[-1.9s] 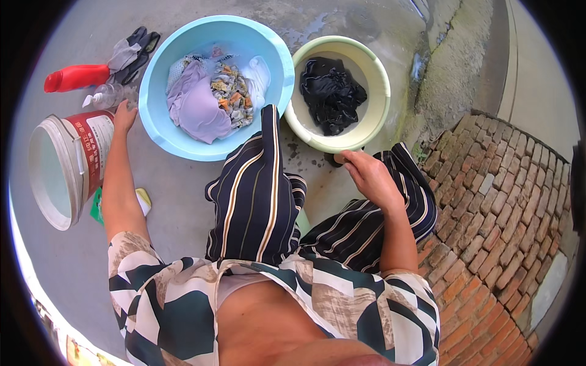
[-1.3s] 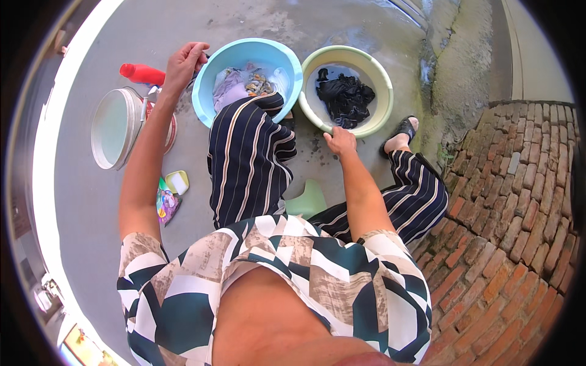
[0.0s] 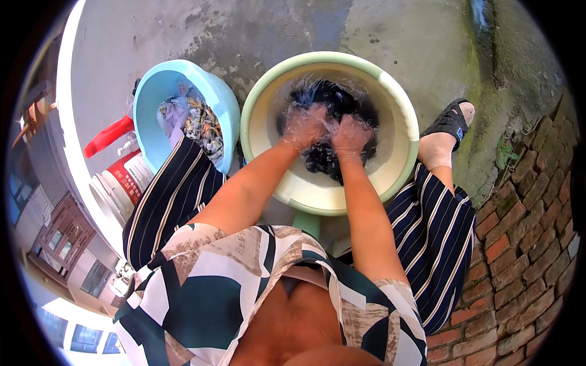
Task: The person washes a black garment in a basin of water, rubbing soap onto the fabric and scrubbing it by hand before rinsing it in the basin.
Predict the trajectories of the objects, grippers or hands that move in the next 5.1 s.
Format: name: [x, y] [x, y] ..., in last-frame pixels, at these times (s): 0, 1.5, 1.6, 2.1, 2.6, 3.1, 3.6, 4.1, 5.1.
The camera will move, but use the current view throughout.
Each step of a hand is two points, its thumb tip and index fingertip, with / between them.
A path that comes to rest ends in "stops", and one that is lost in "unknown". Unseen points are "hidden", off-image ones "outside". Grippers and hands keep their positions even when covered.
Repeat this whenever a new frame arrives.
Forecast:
black garment: [328, 124] [319, 133] [316, 133] [319, 135] [326, 154] [322, 157] [347, 177] [330, 166] [319, 167]
left hand: [325, 122]/[320, 110] [290, 122]/[284, 114] [284, 122]/[281, 115] [273, 123]/[270, 99] [255, 139]/[265, 116] [227, 135]/[234, 124] [308, 145]/[309, 118] [272, 146]/[264, 123] [267, 181]/[263, 149]
right hand: [333, 122]/[342, 117] [359, 148]/[348, 123] [355, 142]/[354, 121] [366, 171]/[367, 156] [397, 175]/[399, 167] [408, 184]/[423, 169] [388, 245]/[399, 234] [407, 192]/[422, 180] [391, 169]/[394, 156]

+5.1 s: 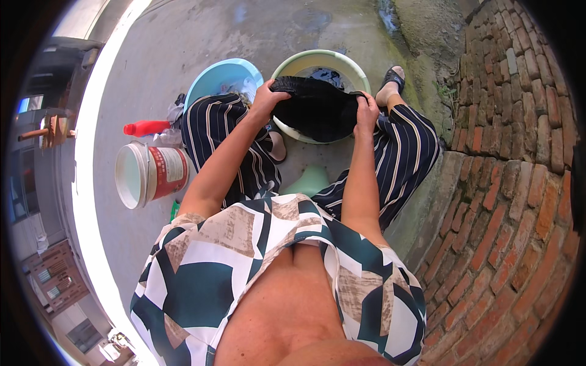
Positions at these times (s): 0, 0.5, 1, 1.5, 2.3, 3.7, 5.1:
black garment: [317, 110] [304, 111] [301, 115] [302, 106] [303, 76] [329, 79] [311, 83]
left hand: [288, 95]/[285, 85] [275, 103]/[294, 93] [276, 104]/[296, 95] [269, 93]/[286, 85] [261, 55]/[259, 53] [317, 113]/[321, 98] [246, 59]/[243, 53]
right hand: [358, 95]/[357, 90] [327, 103]/[331, 86] [313, 96]/[314, 88] [333, 110]/[344, 105] [359, 68]/[359, 61] [374, 30]/[345, 25] [393, 66]/[386, 48]

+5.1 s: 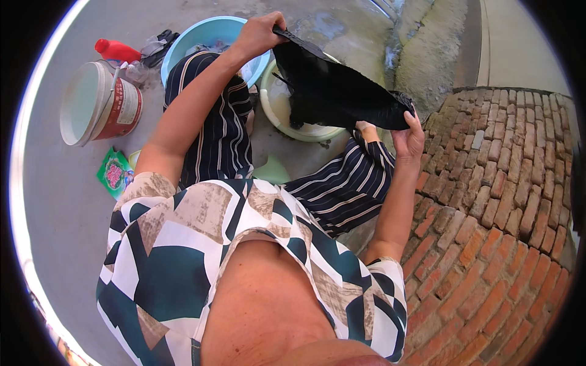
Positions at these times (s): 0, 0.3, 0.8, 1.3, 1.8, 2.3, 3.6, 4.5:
black garment: [331, 90] [331, 79] [322, 102] [302, 111] [290, 122] [297, 108] [297, 107] [293, 114]
left hand: [280, 33]/[282, 26] [274, 10]/[272, 8] [260, 84]/[288, 63] [277, 79]/[276, 77] [291, 102]/[294, 90] [295, 86]/[294, 79] [307, 92]/[298, 87] [296, 89]/[294, 84]
right hand: [406, 113]/[405, 95] [411, 109]/[419, 88] [381, 114]/[375, 104] [336, 142]/[328, 135] [300, 107]/[315, 99] [310, 97]/[325, 94] [299, 103]/[292, 97] [302, 99]/[310, 100]

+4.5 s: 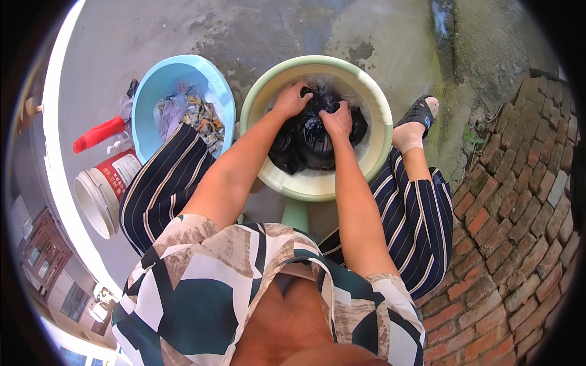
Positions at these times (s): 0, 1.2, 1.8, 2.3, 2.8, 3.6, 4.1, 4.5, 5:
black garment: [313, 133] [319, 144] [313, 129] [314, 128] [315, 139] [304, 135] [308, 135] [308, 129] [310, 138]
left hand: [311, 96]/[309, 88] [326, 160]/[317, 154] [308, 93]/[302, 85] [332, 133]/[330, 126] [322, 148]/[315, 142] [296, 98]/[291, 93] [312, 105]/[308, 89] [337, 156]/[333, 150] [312, 136]/[301, 131]
right hand: [322, 109]/[336, 104] [331, 139]/[314, 135] [328, 102]/[342, 104] [333, 107]/[327, 107] [334, 126]/[314, 121] [332, 124]/[328, 121] [333, 112]/[346, 109] [335, 111]/[327, 109] [326, 126]/[310, 121]

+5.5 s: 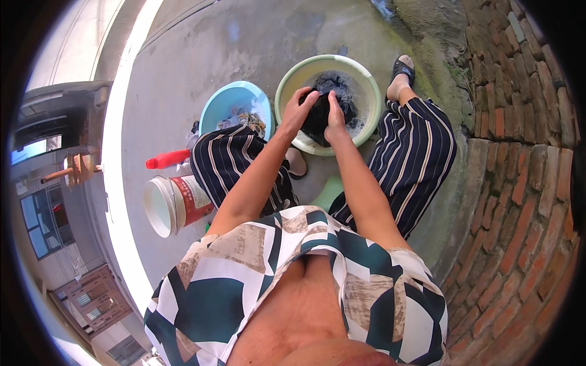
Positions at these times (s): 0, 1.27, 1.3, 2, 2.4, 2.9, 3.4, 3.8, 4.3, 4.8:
black garment: [317, 115] [336, 119] [326, 122] [341, 122] [333, 124] [327, 113] [335, 130] [331, 117] [324, 129] [329, 133]
left hand: [316, 97]/[304, 88] [335, 128]/[325, 121] [326, 119]/[316, 114] [320, 122]/[315, 114] [316, 113]/[312, 107] [342, 123]/[338, 123] [327, 111]/[323, 114] [332, 127]/[319, 108] [320, 130]/[321, 119] [327, 118]/[322, 120]
right hand: [331, 92]/[316, 95] [336, 113]/[324, 112] [334, 112]/[323, 112] [322, 109]/[323, 95] [326, 108]/[332, 101] [335, 108]/[327, 110] [342, 111]/[332, 115] [342, 94]/[339, 98] [342, 91]/[337, 94] [339, 112]/[329, 115]

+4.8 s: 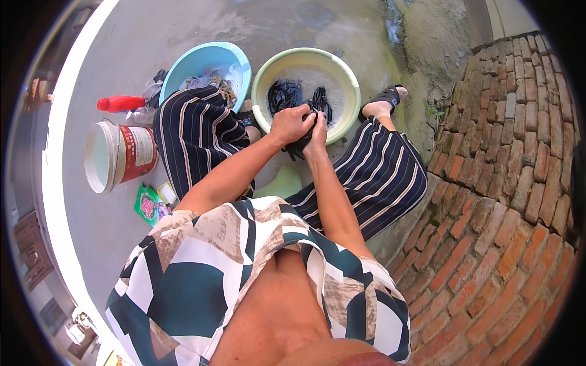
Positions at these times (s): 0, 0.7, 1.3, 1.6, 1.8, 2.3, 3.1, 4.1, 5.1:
black garment: [307, 128] [305, 113] [311, 107] [317, 111] [296, 120] [296, 105] [289, 100] [308, 110] [314, 122]
left hand: [313, 115]/[305, 115] [305, 92]/[298, 80] [320, 99]/[314, 99] [323, 107]/[316, 107] [311, 92]/[303, 88] [304, 94]/[298, 78] [300, 82]/[291, 74] [292, 102]/[288, 91] [321, 136]/[314, 130]
right hand: [322, 111]/[310, 110] [323, 98]/[335, 92] [323, 101]/[313, 96] [325, 102]/[312, 102] [315, 98]/[303, 96] [337, 92]/[308, 85] [313, 88]/[303, 85] [322, 98]/[331, 103] [320, 113]/[306, 109]

